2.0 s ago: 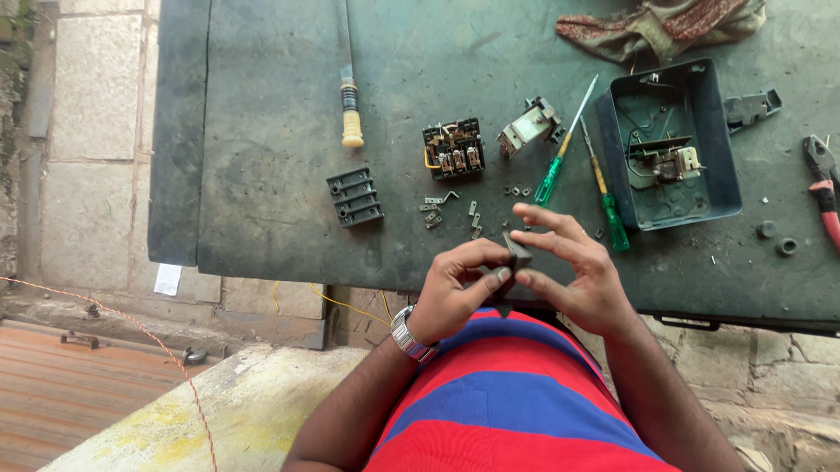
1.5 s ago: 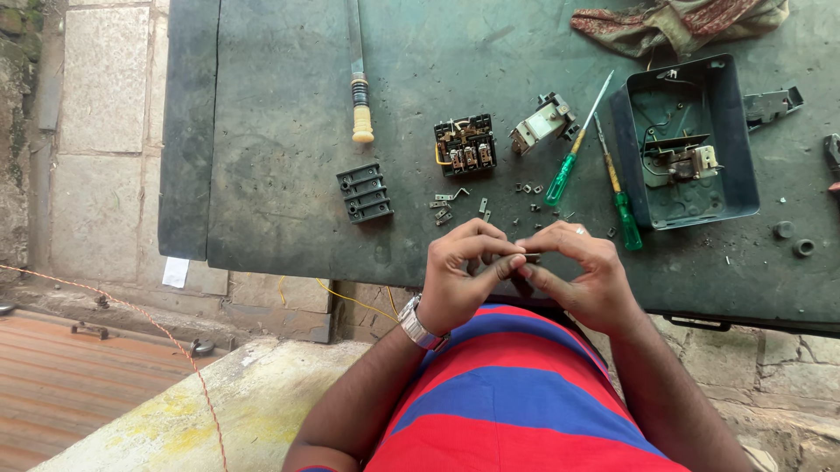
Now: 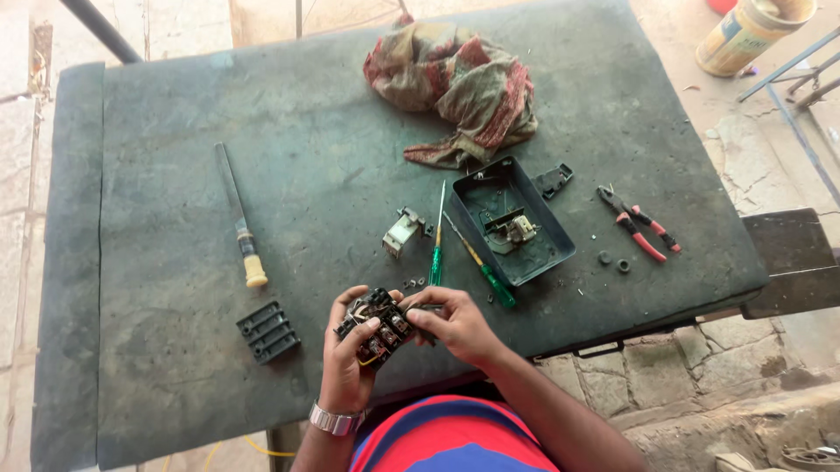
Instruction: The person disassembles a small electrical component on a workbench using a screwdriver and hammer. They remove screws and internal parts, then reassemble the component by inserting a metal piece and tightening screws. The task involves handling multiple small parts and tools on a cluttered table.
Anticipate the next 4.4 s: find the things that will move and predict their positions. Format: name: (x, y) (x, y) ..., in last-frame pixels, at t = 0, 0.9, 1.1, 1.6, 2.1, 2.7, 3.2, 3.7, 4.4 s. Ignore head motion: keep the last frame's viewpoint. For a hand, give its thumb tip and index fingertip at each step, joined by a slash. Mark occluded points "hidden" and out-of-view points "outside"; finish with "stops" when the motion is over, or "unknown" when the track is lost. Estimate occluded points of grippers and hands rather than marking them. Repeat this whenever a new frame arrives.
black relay block with metal contacts and yellow wire: (375, 328) (392, 373) (393, 375) (393, 376) (396, 378) (392, 390) stops
folded piece of dark sandpaper: (425, 316) (489, 351) (494, 351) (487, 359) (455, 381) (449, 382) (442, 380) (437, 379) (446, 384)
left hand: (372, 323)/(367, 292) (399, 375)/(401, 339) (407, 377)/(405, 342) (408, 376)/(407, 344) (421, 384)/(413, 351) (417, 396)/(400, 356) (416, 390)/(403, 356) (414, 388)/(402, 354) (416, 395)/(403, 360)
right hand: (414, 310)/(405, 308) (487, 344)/(472, 333) (487, 349)/(478, 342) (484, 358)/(470, 345) (454, 381)/(456, 365) (449, 378)/(443, 373) (448, 376)/(441, 368) (447, 378)/(441, 369) (449, 382)/(448, 377)

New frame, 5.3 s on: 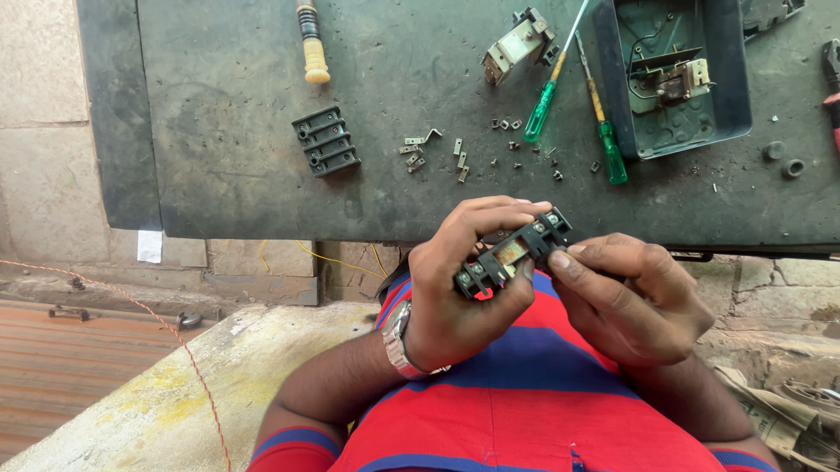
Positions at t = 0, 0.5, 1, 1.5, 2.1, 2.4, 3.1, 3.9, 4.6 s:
black relay block with metal contacts and yellow wire: (513, 254) (511, 256) (508, 250) (515, 250) (516, 252) (517, 256) (521, 253) (517, 238) (518, 242)
right hand: (554, 255)/(561, 254) (556, 262)/(558, 264) (565, 260)/(566, 262) (558, 255)/(563, 254) (564, 249)/(563, 253) (565, 254)/(566, 259) (573, 260)/(570, 256) (566, 248)/(567, 243) (567, 249)/(569, 247)

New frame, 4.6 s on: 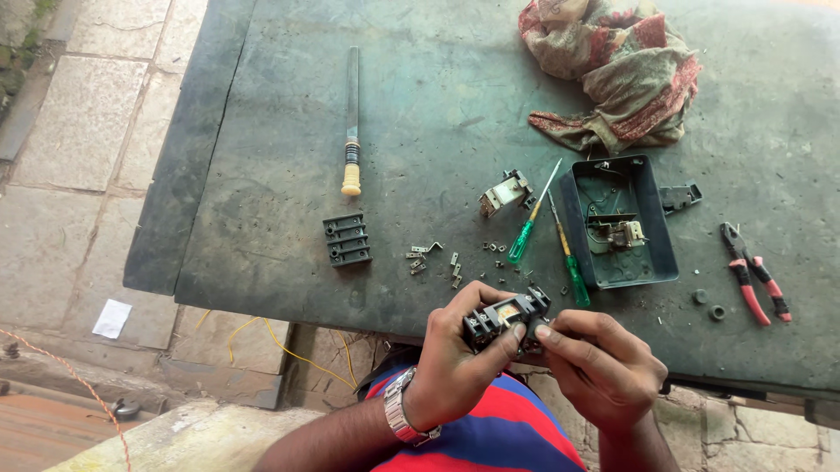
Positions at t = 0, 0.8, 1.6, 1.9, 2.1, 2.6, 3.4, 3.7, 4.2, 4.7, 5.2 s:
black relay block with metal contacts and yellow wire: (508, 320) (510, 325) (510, 323) (506, 318) (497, 333) (500, 342) (499, 329) (506, 338) (507, 334) (514, 320) (535, 310)
folded piece of dark sandpaper: (537, 330) (543, 335) (541, 329) (537, 334) (585, 315) (583, 327) (553, 352) (545, 347) (538, 341) (546, 328) (563, 311)
left hand: (519, 329)/(513, 309) (522, 334)/(518, 306) (524, 329)/(517, 301) (519, 324)/(510, 302) (501, 317)/(504, 293) (499, 309)/(513, 293) (516, 337)/(496, 302) (518, 346)/(502, 306) (516, 342)/(508, 305) (522, 331)/(514, 295) (543, 317)/(532, 285)
right hand: (545, 332)/(547, 327) (547, 331)/(549, 326) (548, 326)/(548, 321) (546, 329)/(554, 328) (575, 318)/(587, 315) (580, 321)/(590, 320) (555, 349)/(568, 350) (544, 347)/(552, 349) (544, 341)/(546, 337) (551, 333)/(550, 328) (570, 320)/(569, 309)

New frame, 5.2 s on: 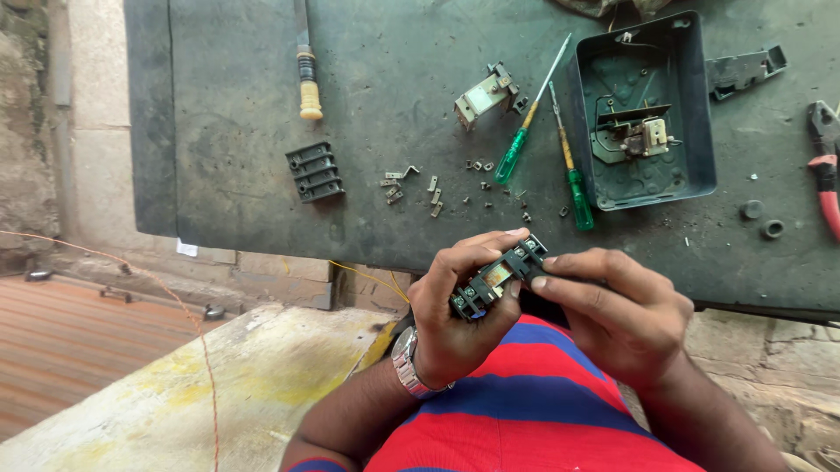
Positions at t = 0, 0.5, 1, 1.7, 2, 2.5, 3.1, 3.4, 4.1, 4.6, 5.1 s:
black relay block with metal contacts and yellow wire: (499, 278) (461, 274) (439, 278) (462, 286) (467, 288) (465, 293) (466, 288) (467, 284) (460, 282) (458, 284) (462, 278)
folded piece of dark sandpaper: (537, 275) (497, 277) (473, 287) (496, 292) (503, 290) (498, 299) (502, 290) (502, 286) (493, 290) (491, 292) (497, 281)
left hand: (513, 283)/(491, 251) (475, 283)/(458, 248) (450, 292)/(430, 257) (475, 293)/(449, 262) (481, 293)/(458, 263) (480, 296)/(456, 267) (478, 295)/(457, 263) (479, 290)/(456, 260) (475, 288)/(451, 259) (475, 289)/(448, 259) (480, 286)/(454, 254)
right hand: (548, 284)/(541, 275) (510, 280)/(504, 274) (491, 285)/(480, 284) (503, 296)/(501, 289) (516, 296)/(506, 289) (516, 301)/(504, 294) (520, 295)/(505, 288) (517, 291)/(506, 284) (516, 292)/(502, 289) (512, 290)/(498, 287) (510, 285)/(502, 279)

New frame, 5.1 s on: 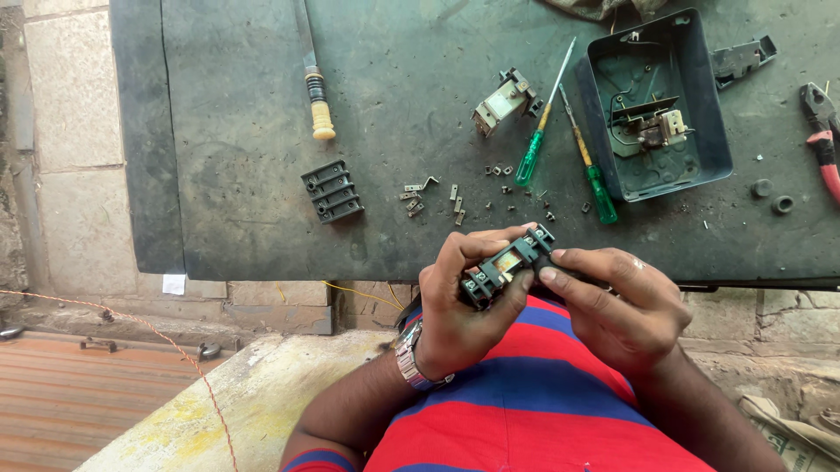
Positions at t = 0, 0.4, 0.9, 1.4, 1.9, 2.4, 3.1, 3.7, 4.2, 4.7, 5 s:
black relay block with metal contacts and yellow wire: (508, 267) (514, 269) (515, 273) (518, 267) (518, 269) (518, 262) (555, 367) (544, 274) stops
folded piece of dark sandpaper: (543, 267) (543, 266) (546, 269) (549, 263) (551, 269) (563, 262) (673, 257) (647, 257) (563, 268) stops
left hand: (526, 274)/(500, 245) (525, 288)/(502, 249) (521, 293)/(503, 251) (522, 283)/(504, 245) (523, 283)/(505, 244) (526, 282)/(509, 230) (449, 286)/(607, 282) (499, 220)/(574, 217) (530, 228)/(583, 217) (541, 234)/(578, 208) (534, 234)/(574, 207)
right hand: (555, 270)/(551, 264) (549, 270)/(553, 257) (553, 271)/(555, 265) (556, 264)/(556, 257) (555, 268)/(557, 263) (580, 261)/(584, 261) (679, 242)/(690, 246) (654, 260)/(667, 256) (579, 261)/(579, 263) (585, 257)/(576, 265) (586, 256)/(571, 263)

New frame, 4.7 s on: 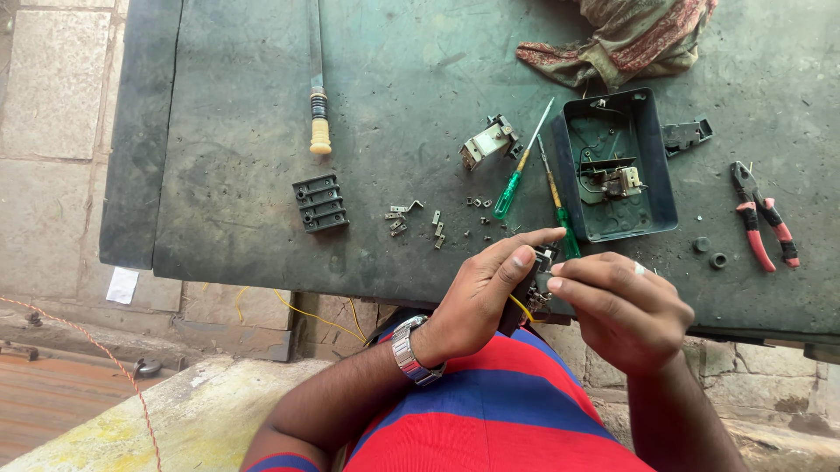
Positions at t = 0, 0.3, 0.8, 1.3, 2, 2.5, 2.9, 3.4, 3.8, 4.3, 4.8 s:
black relay block with metal contacts and yellow wire: (532, 285) (529, 285) (526, 288) (532, 279) (524, 273) (513, 272) (511, 265) (490, 260) (505, 263) (510, 253) (515, 257)
folded piece of dark sandpaper: (545, 282) (541, 280) (538, 280) hidden hidden hidden hidden hidden hidden hidden (527, 255)
left hand: (527, 250)/(559, 234) (522, 249)/(556, 233) (518, 248)/(554, 236) (533, 250)/(549, 219) (529, 251)/(534, 210) (514, 252)/(523, 206) (515, 247)/(521, 199) (486, 242)/(494, 200) (504, 235)/(513, 191) (510, 231)/(517, 177) (508, 236)/(517, 177)
right hand: (564, 275)/(555, 278) (564, 275)/(552, 277) (552, 273)/(554, 273) (553, 283)/(553, 272) (542, 273)/(544, 264) (532, 266)/(535, 256) (535, 270)/(535, 256) (529, 283)/(531, 271) (539, 262)/(542, 252) (528, 254)/(530, 249) (528, 259)/(531, 253)

